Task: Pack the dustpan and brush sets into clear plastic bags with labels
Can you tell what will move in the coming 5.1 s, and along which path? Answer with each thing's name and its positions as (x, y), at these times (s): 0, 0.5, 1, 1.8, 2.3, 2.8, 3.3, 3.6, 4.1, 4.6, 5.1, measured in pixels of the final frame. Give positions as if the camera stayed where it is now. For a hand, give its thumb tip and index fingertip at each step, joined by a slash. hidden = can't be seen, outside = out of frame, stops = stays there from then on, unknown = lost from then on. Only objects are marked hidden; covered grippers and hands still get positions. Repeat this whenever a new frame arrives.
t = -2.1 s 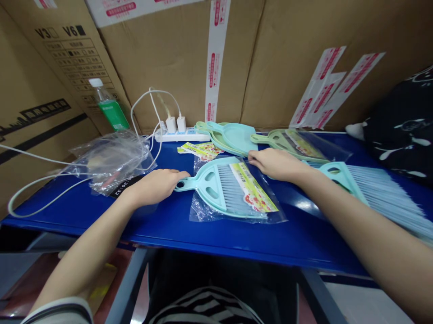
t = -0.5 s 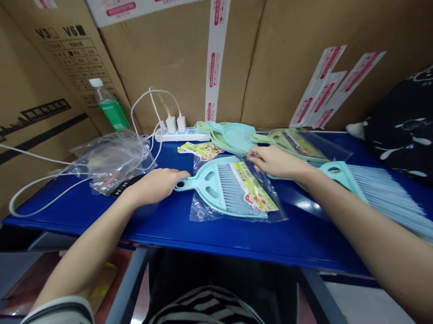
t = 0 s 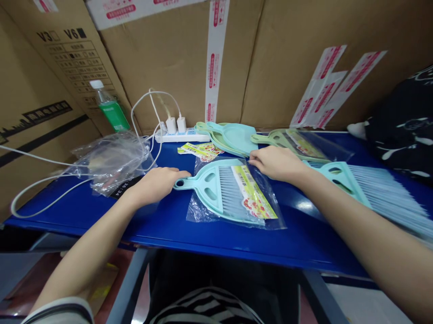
bagged blue dustpan and brush set with label: (230, 192) (228, 192) (228, 191) (228, 191) (227, 191) (222, 194) (226, 196) (226, 193) (220, 190) (218, 191) (223, 189)
left hand: (171, 180)/(188, 181) (168, 181)/(188, 180) (171, 180)/(188, 181) (170, 180)/(188, 179) (169, 179)/(188, 179) (173, 170)/(179, 170) (205, 211)/(206, 209) (198, 198)/(200, 202) (179, 175)/(187, 182) (185, 176)/(190, 178) (198, 184)/(206, 171)
right hand: (251, 161)/(251, 167) (251, 172)/(248, 176) (248, 176)/(243, 165) (233, 194)/(243, 171) (229, 189)/(255, 188) (247, 173)/(242, 170) (252, 171)/(249, 176) (259, 174)/(260, 176) (255, 191)/(265, 191) (253, 199)/(258, 187) (263, 206)/(268, 201)

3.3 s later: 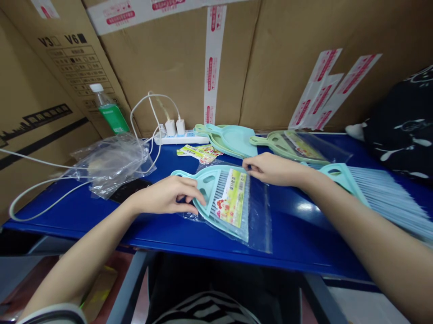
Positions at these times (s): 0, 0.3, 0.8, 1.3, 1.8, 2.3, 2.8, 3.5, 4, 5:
bagged blue dustpan and brush set with label: (225, 198) (225, 195) (219, 192) (217, 193) (222, 191) (221, 191) (221, 190) (221, 188) (221, 186) (218, 183)
left hand: (203, 214)/(205, 211) (197, 200)/(199, 205) (178, 177)/(186, 184) (184, 178)/(189, 180) (197, 186)/(205, 173) (182, 229)/(214, 226) (198, 211)/(198, 221) (199, 198)/(197, 204) (192, 195)/(199, 199) (201, 200)/(212, 196)
right hand: (250, 172)/(248, 177) (258, 176)/(258, 178) (254, 194)/(264, 193) (252, 201)/(257, 189) (262, 208)/(267, 203) (261, 215)/(267, 204) (258, 209)/(259, 203) (252, 204)/(256, 210) (257, 195)/(261, 201) (244, 201)/(227, 198)

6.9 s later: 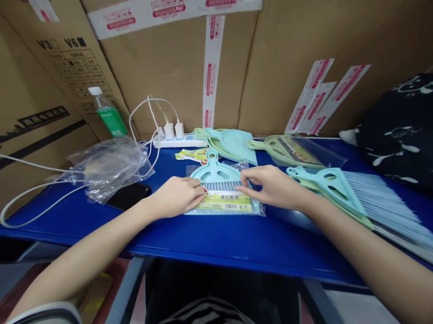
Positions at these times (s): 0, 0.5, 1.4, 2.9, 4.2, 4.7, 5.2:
bagged blue dustpan and brush set with label: (220, 189) (221, 189) (216, 194) (220, 185) hidden hidden (306, 152)
pile of clear plastic bags: (110, 168) (110, 168) (110, 168) (110, 168) (110, 168) (83, 159) (93, 162)
left hand: (204, 196)/(195, 199) (200, 195)/(196, 196) (163, 186)/(170, 186) (195, 200)/(190, 196) (107, 190)/(118, 184) (99, 189)/(99, 186) (102, 194)/(97, 185)
right hand: (236, 187)/(249, 190) (236, 183)/(246, 183) (231, 198)/(238, 194) (239, 184)/(240, 163) unknown

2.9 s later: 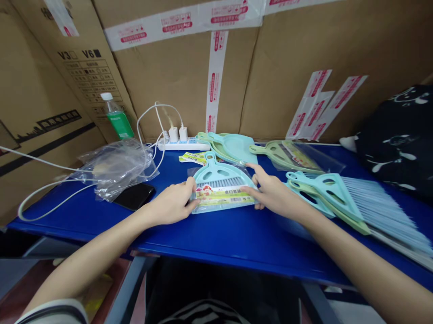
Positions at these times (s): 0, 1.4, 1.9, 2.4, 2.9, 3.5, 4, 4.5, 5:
bagged blue dustpan and brush set with label: (222, 187) hidden hidden (299, 156) stops
pile of clear plastic bags: (116, 168) (116, 168) (96, 158) (107, 162) stops
left hand: (198, 200)/(193, 196) (116, 188)/(125, 183) (108, 187)/(107, 185) (110, 192)/(106, 184) (125, 187)/(110, 182) (148, 179)/(150, 181) (187, 185)/(189, 187) (188, 190)/(193, 189) (187, 190)/(192, 189)

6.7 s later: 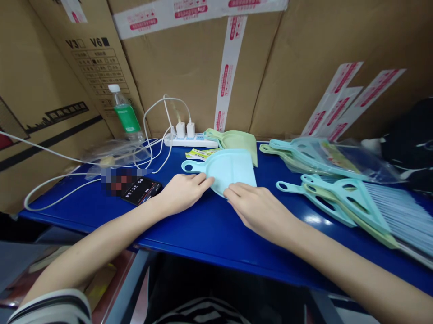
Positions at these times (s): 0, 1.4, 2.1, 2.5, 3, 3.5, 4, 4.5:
light blue dustpan: (230, 171) (237, 188) (236, 189) (237, 198) (239, 200) (240, 196) (239, 196) (235, 194)
light blue hand brush: (367, 204) (372, 204) (321, 192) (270, 195) (258, 197) (255, 196) (250, 196) (240, 196)
left hand: (202, 187)/(208, 182) (205, 192)/(203, 193) (204, 190)/(204, 194) (208, 193)/(206, 197) (213, 196)/(208, 199) (215, 199)/(212, 199) (202, 176)/(200, 180) (203, 178)/(210, 183)
right hand: (233, 198)/(226, 203) (308, 182)/(315, 183) (262, 172)/(254, 168) (225, 181)/(220, 176) (219, 189)/(212, 184) (222, 188)/(218, 186) (225, 195)/(214, 179) (216, 195)/(206, 176)

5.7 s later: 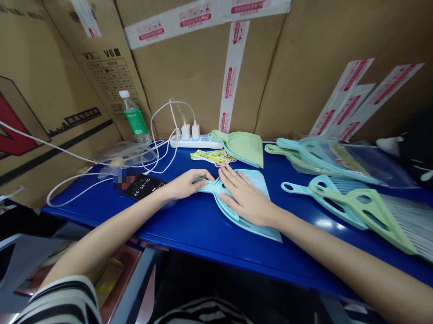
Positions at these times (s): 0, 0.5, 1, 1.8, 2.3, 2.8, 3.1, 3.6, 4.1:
light blue dustpan: (242, 202) (236, 203) (232, 202) stops
light blue hand brush: (238, 198) (230, 197) (225, 197) stops
colorful yellow-green paper label: (214, 157) (208, 157) (207, 157) (244, 175) (246, 196) (243, 203) (241, 203) stops
left hand: (208, 181)/(214, 184) (199, 182)/(204, 187) (195, 182)/(200, 188) (196, 181)/(199, 187) (187, 171)/(184, 178) (179, 173)/(176, 181) (179, 174)/(177, 182) (177, 172)/(176, 178) (150, 165)/(156, 163)
right hand: (216, 194)/(212, 171) (217, 165)/(217, 165) (219, 162)/(219, 166) (245, 185)/(241, 191) (247, 214)/(234, 177) (237, 217)/(229, 183) (237, 220)/(229, 183) (237, 216)/(227, 182) (236, 207)/(229, 179)

